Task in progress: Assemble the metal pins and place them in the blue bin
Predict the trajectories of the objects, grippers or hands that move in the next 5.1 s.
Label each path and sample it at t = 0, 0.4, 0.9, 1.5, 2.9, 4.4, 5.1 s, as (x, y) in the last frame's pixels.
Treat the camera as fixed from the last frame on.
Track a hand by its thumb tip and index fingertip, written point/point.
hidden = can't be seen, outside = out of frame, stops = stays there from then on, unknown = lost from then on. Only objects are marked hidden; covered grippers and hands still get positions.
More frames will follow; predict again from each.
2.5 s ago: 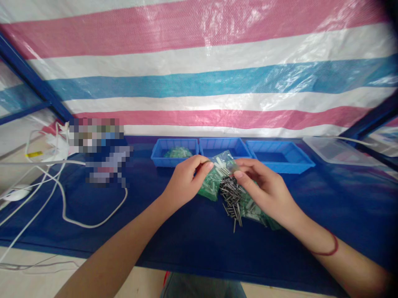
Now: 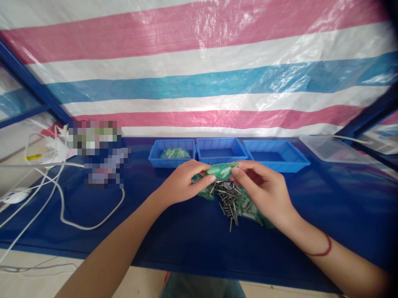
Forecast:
small green plastic parts bag: (221, 171) (224, 172) (222, 169) (208, 152) (175, 152) hidden hidden
small green plastic parts bag: hidden hidden hidden hidden (216, 175) (169, 150) hidden
small green plastic parts bag: hidden hidden hidden (189, 187) hidden (187, 186) (213, 163)
left hand: (214, 178)/(211, 180) (213, 173)/(211, 179) (210, 170)/(209, 175) (192, 153)/(193, 151) (210, 172)/(208, 176) (170, 148)/(169, 139) (205, 167)/(202, 173)
right hand: (235, 172)/(233, 171) (239, 171)/(242, 178) (235, 171)/(234, 170) (230, 188)/(234, 166) (227, 178)/(224, 182) (187, 203)/(189, 187) (214, 167)/(213, 161)

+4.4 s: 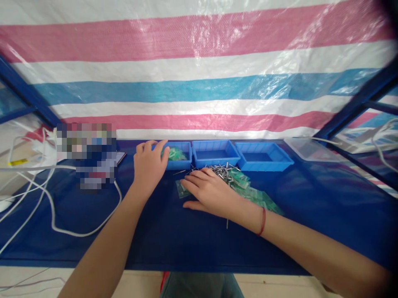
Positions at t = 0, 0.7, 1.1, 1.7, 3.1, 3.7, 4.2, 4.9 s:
small green plastic parts bag: (185, 188) (210, 165) (205, 160) (206, 160) (170, 154) hidden hidden hidden
small green plastic parts bag: hidden hidden hidden hidden (199, 178) (197, 171) (203, 160) (205, 157)
left hand: (168, 151)/(167, 142) (203, 169)/(200, 174) (197, 161)/(196, 170) (198, 161)/(199, 159) (196, 177)/(194, 177) (192, 162)/(192, 168) (193, 154)/(189, 162) (196, 158)/(197, 159)
right hand: (185, 205)/(187, 188) (211, 168)/(210, 163) (215, 163)/(214, 168) (216, 162)/(213, 157) (205, 188)/(205, 183) (206, 178)/(206, 170) (212, 167)/(212, 168) (219, 156)/(216, 159)

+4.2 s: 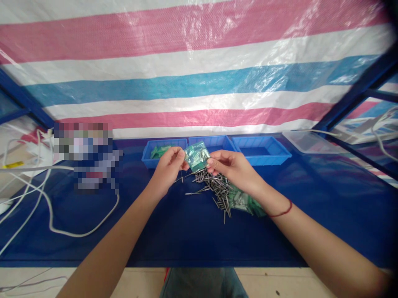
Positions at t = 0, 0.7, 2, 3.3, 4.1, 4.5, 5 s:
small green plastic parts bag: (197, 156) (200, 153) (172, 147) (169, 150) hidden hidden hidden
small green plastic parts bag: hidden hidden hidden (242, 180) (206, 163) stops
left hand: (188, 150)/(184, 158) (191, 155)/(193, 156) (166, 144)/(167, 140) (238, 222)/(234, 187) (202, 166)/(205, 168) (204, 167)/(204, 176) (204, 165)/(207, 163)
right hand: (207, 162)/(208, 164) (214, 151)/(211, 155) (215, 156)/(214, 149) (249, 191)/(247, 171) (221, 169)/(223, 172) (223, 166)/(223, 169) (224, 162)/(220, 159)

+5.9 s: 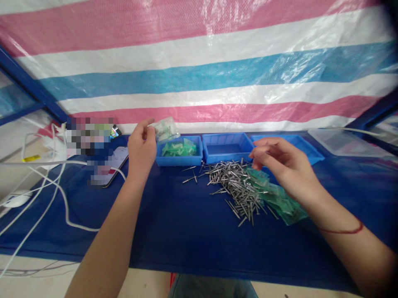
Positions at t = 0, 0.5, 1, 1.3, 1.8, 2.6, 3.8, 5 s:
small green plastic parts bag: (165, 130) (183, 146) (183, 146) (183, 146) (183, 146) hidden hidden hidden
small green plastic parts bag: (258, 177) (258, 177) (257, 170) (238, 165) (235, 160) (174, 129) (179, 145) hidden
small green plastic parts bag: (290, 211) (290, 211) (290, 211) (290, 211) (290, 211) (290, 211) (279, 184) (225, 159)
left hand: (152, 127)/(154, 121) (182, 146)/(182, 145) (213, 165)/(217, 164) (226, 173)/(225, 175) (222, 167)/(223, 172) (168, 133)/(166, 121) (209, 163)/(213, 161) (211, 155)/(215, 157)
right hand: (255, 155)/(255, 147) (259, 172)/(260, 173) (262, 163)/(260, 168) (248, 162)/(245, 166) (251, 160)/(246, 157) (253, 161)/(252, 149) (298, 192)/(293, 190) (245, 150)/(237, 156)

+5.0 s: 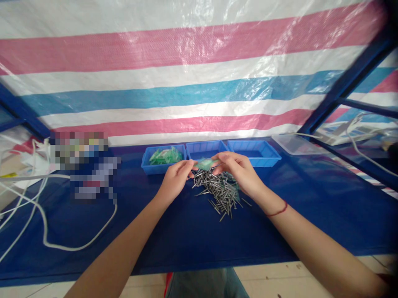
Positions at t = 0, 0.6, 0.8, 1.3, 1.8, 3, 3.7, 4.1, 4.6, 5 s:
small green plastic parts bag: (205, 164) (148, 140) (156, 155) (162, 155) hidden hidden hidden hidden hidden hidden
small green plastic parts bag: hidden hidden hidden (237, 177) (239, 176) (212, 169) (210, 165) (158, 145) (160, 154) hidden
left hand: (193, 162)/(197, 164) (143, 143)/(145, 138) (154, 152)/(156, 149) (163, 153)/(160, 145) (177, 159)/(179, 152) (205, 177)/(205, 181) (202, 170)/(202, 165) (151, 147)/(151, 144) (152, 155)/(157, 149) (170, 158)/(174, 155)
right hand: (219, 155)/(214, 161) (220, 159)/(221, 149) (221, 159)/(222, 149) (235, 177)/(239, 179) (243, 184)/(237, 176) (220, 167)/(220, 169) (219, 170)/(216, 166) (231, 157)/(229, 154) (237, 161)/(234, 159) (245, 187)/(251, 178)

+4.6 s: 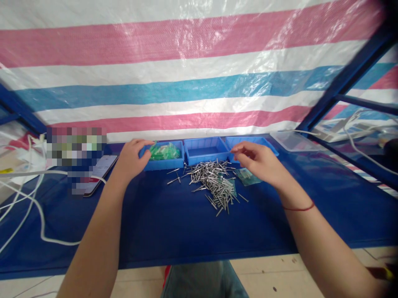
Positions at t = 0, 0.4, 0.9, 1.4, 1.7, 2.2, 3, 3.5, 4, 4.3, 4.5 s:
small green plastic parts bag: (248, 176) (246, 174) (221, 164) (208, 166) (209, 163) (184, 146) (167, 151) hidden hidden hidden hidden
left hand: (149, 151)/(155, 145) (167, 154)/(172, 151) (204, 173)/(205, 165) (201, 169)/(201, 174) (198, 164)/(203, 162) (178, 151)/(178, 145) (166, 148)/(166, 144) (231, 218)/(235, 202) (229, 212)/(232, 200) stops
right hand: (235, 156)/(231, 155) (242, 183)/(249, 174) (226, 172)/(220, 170) (217, 167)/(217, 171) (221, 161)/(216, 160) (223, 160)/(223, 149) (235, 177)/(233, 178) (235, 185)/(234, 179) (227, 185)/(234, 183) (227, 186)/(229, 181) (226, 185)/(231, 182)

